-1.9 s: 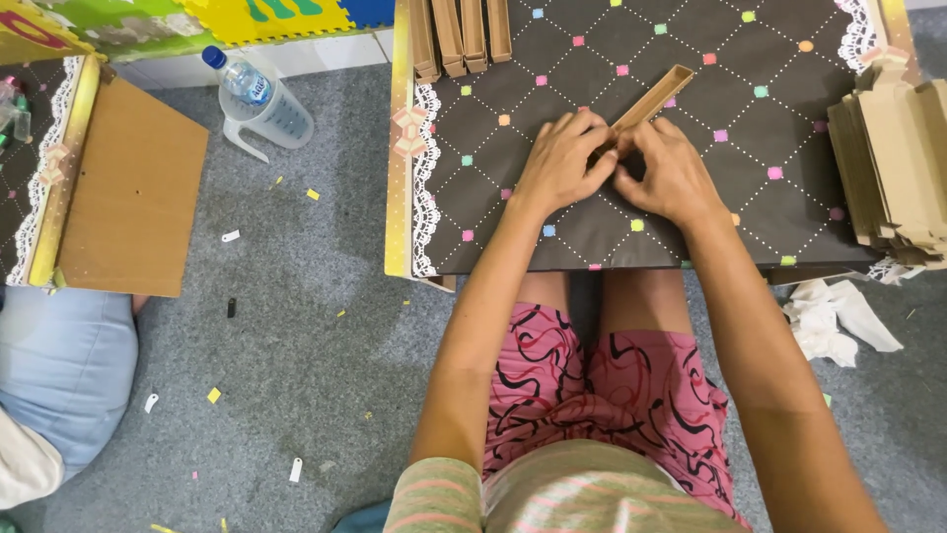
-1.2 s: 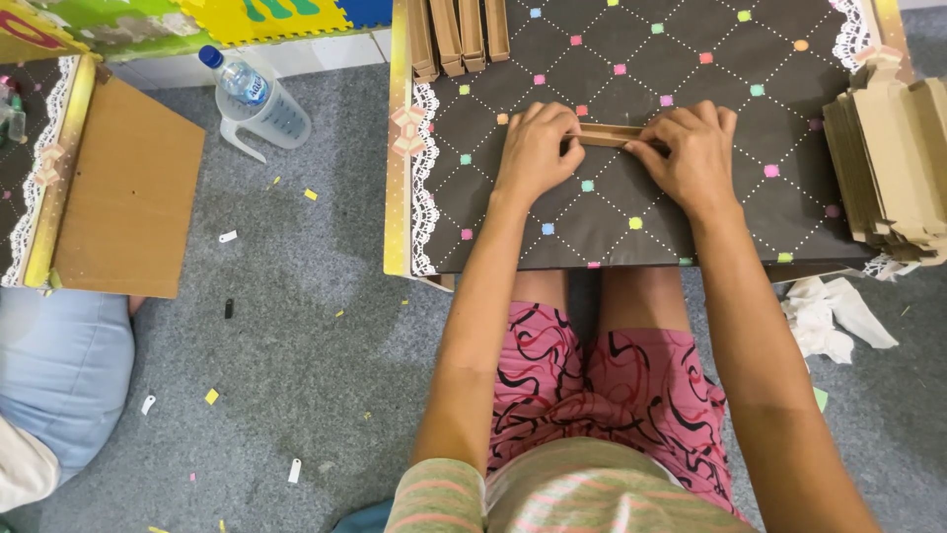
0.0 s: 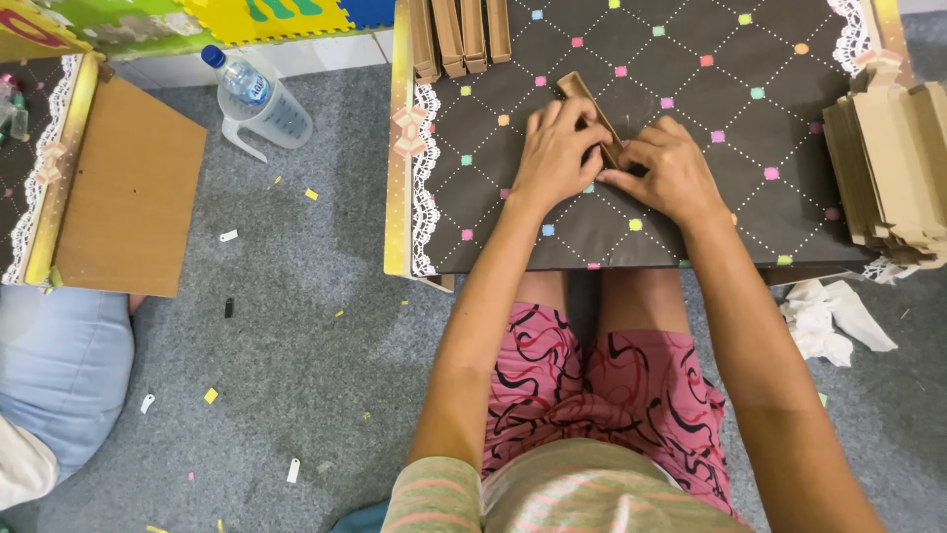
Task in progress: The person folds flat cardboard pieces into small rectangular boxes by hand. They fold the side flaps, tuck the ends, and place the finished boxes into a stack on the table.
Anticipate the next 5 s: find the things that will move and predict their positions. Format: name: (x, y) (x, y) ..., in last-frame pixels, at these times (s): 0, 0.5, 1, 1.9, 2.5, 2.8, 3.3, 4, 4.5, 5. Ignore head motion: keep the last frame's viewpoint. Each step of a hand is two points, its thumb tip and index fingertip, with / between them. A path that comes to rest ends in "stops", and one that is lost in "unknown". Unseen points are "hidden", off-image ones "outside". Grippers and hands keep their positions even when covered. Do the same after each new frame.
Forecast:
narrow folded cardboard box: (596, 124) (646, 120) (616, 143) (598, 133) (614, 120) (634, 129) (615, 143) (608, 123) (639, 124) (625, 136)
left hand: (597, 149)/(607, 144) (602, 164)/(600, 156) (583, 156)/(576, 150) (589, 145)/(597, 142) (618, 167)/(602, 145) (591, 158)/(601, 151) (589, 149)/(592, 148) (599, 152)/(611, 141) (601, 165)/(605, 152) (584, 144)/(588, 144)
right hand: (600, 178)/(624, 166) (615, 160)/(618, 145) (624, 153)/(639, 148) (603, 177)/(629, 167) (631, 151)/(625, 137) (625, 145)/(627, 139) (628, 147)/(638, 144) (598, 173)/(622, 168) (624, 153)/(626, 143) (630, 142)/(642, 135)

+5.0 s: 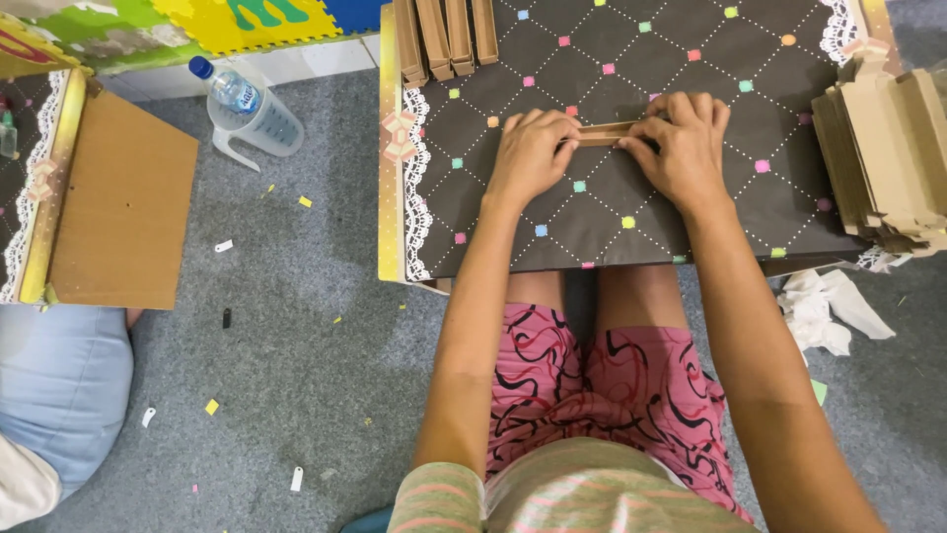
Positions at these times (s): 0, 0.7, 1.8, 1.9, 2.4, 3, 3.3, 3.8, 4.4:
narrow folded cardboard box: (614, 133) (598, 129) (606, 142) (606, 139) (605, 154) (595, 149) (602, 143) (603, 135) (587, 135)
left hand: (573, 142)/(578, 142) (532, 140)/(558, 130) (597, 155)/(600, 151) (597, 155)/(599, 152) (586, 160)/(598, 148) (575, 156)/(577, 154) (592, 159)/(590, 153) (573, 151)/(570, 147) (540, 152)/(544, 148)
right hand: (619, 139)/(631, 131) (631, 136)/(634, 129) (612, 153)/(616, 146) (612, 152)/(615, 144) (606, 153)/(611, 141) (600, 166)/(605, 157) (608, 155)/(612, 149) (628, 147)/(635, 141) (626, 145)/(628, 133)

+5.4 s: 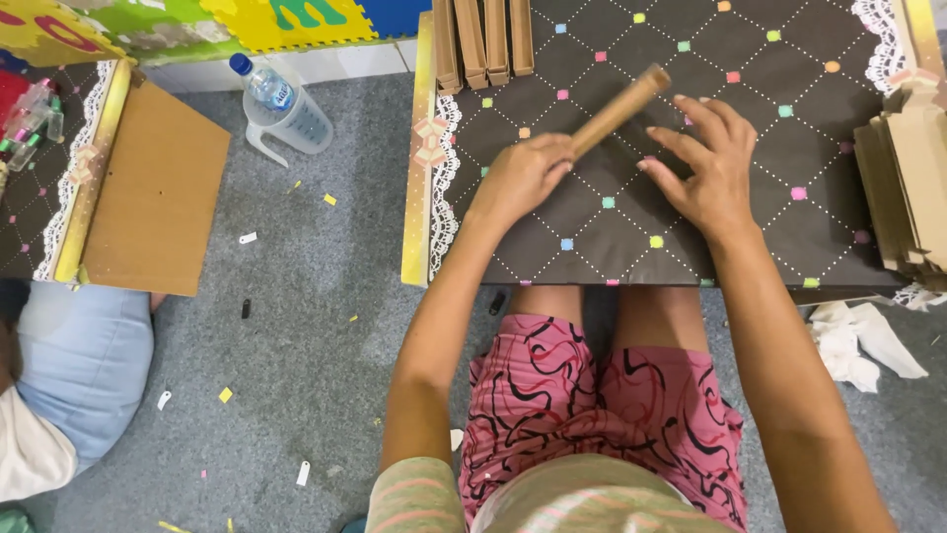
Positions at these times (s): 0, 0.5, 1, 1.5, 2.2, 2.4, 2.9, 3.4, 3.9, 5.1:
narrow folded cardboard box: (610, 117) (500, 20) stops
flat cardboard box blank: (929, 185) (929, 185) (929, 185) (929, 185) (929, 185) (929, 185) (930, 175) outside (727, 146) (651, 191)
left hand: (564, 168)/(574, 156) (529, 69)/(532, 74) (528, 68)/(533, 62) (607, 101)/(610, 75) (840, 224)/(897, 184) (839, 238)/(901, 186) (829, 248)/(907, 199) (827, 248)/(895, 203) (683, 240)/(699, 225) (611, 218)/(614, 216)
right hand: (638, 158)/(652, 132) (652, 154)/(664, 147) (652, 160)/(659, 152) (651, 163)/(657, 153) (886, 199)/(905, 194) (883, 199)/(899, 191) (909, 211)/(913, 201) outside (756, 188)/(757, 181) (656, 225)/(667, 219)

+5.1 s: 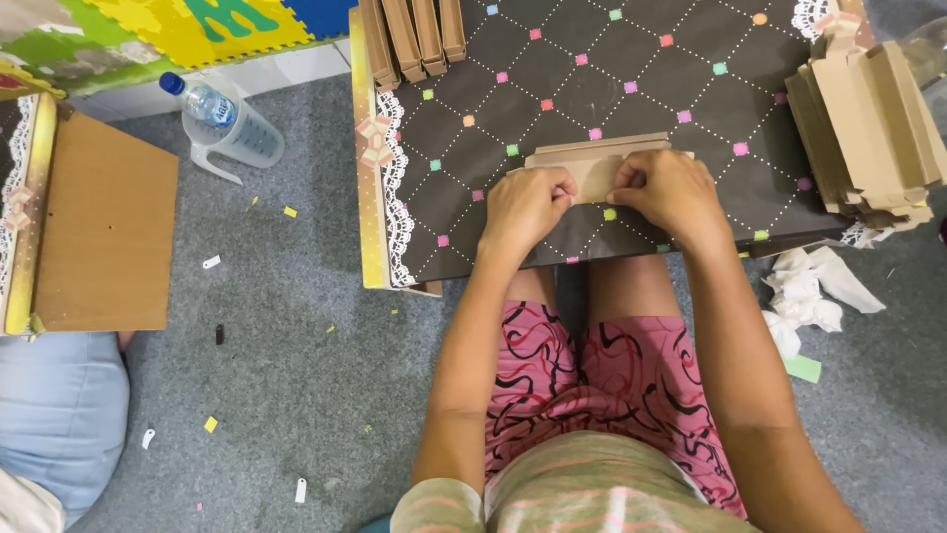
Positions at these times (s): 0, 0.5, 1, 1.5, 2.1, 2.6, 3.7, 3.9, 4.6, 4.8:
flat cardboard box blank: (599, 167) (601, 167) (600, 169) (601, 166) (599, 163) (597, 147) (597, 156) (595, 155) (590, 165) (590, 162)
left hand: (564, 199)/(567, 197) (565, 195)/(570, 198) (585, 233)/(587, 196) (589, 223)/(585, 195) (562, 165)/(563, 132) (560, 125)/(570, 122) (580, 155)/(585, 135) (568, 153)/(582, 132) (568, 159)/(577, 153) (570, 162)/(570, 158)
right hand: (609, 200)/(619, 194) (588, 222)/(589, 202) (593, 225)/(589, 200) (594, 213)/(597, 197) (617, 133)/(621, 139) (616, 120)/(620, 130) (613, 153)/(601, 140) (608, 153)/(604, 135) (607, 148)/(614, 153) (603, 165)/(609, 156)

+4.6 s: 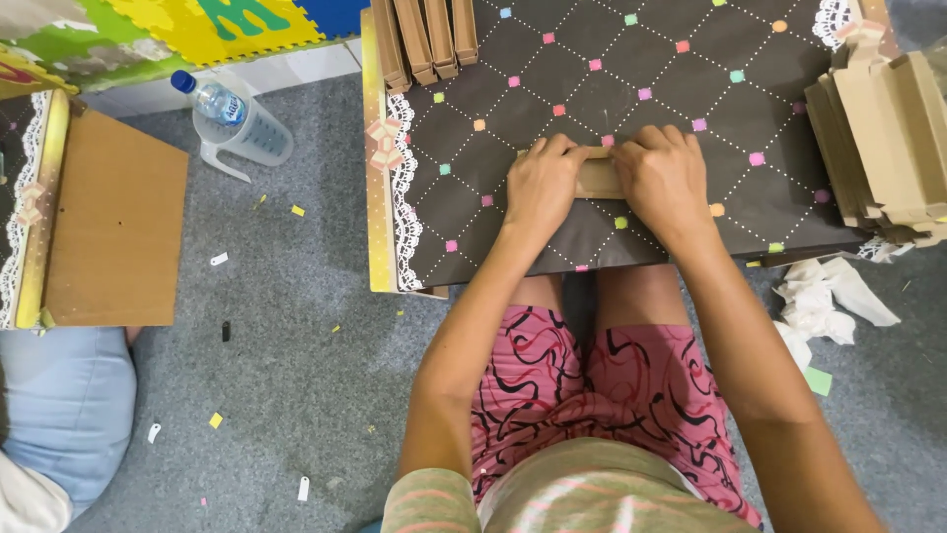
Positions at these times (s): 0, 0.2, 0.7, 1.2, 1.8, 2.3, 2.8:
flat cardboard box blank: (599, 172) (599, 170) (599, 171) (603, 168) (606, 153) (607, 151) (604, 142)
left hand: (577, 165)/(586, 159) (579, 168)/(579, 165) (572, 192)/(562, 192) (577, 170)/(587, 150) (609, 196)/(589, 147) (607, 190)/(593, 142) (613, 183)/(591, 136)
right hand: (617, 155)/(623, 160) (612, 172)/(619, 164) (613, 200)/(629, 182) (622, 180)/(622, 161) (619, 184)/(616, 147) (613, 176)/(614, 144) (619, 161)/(615, 137)

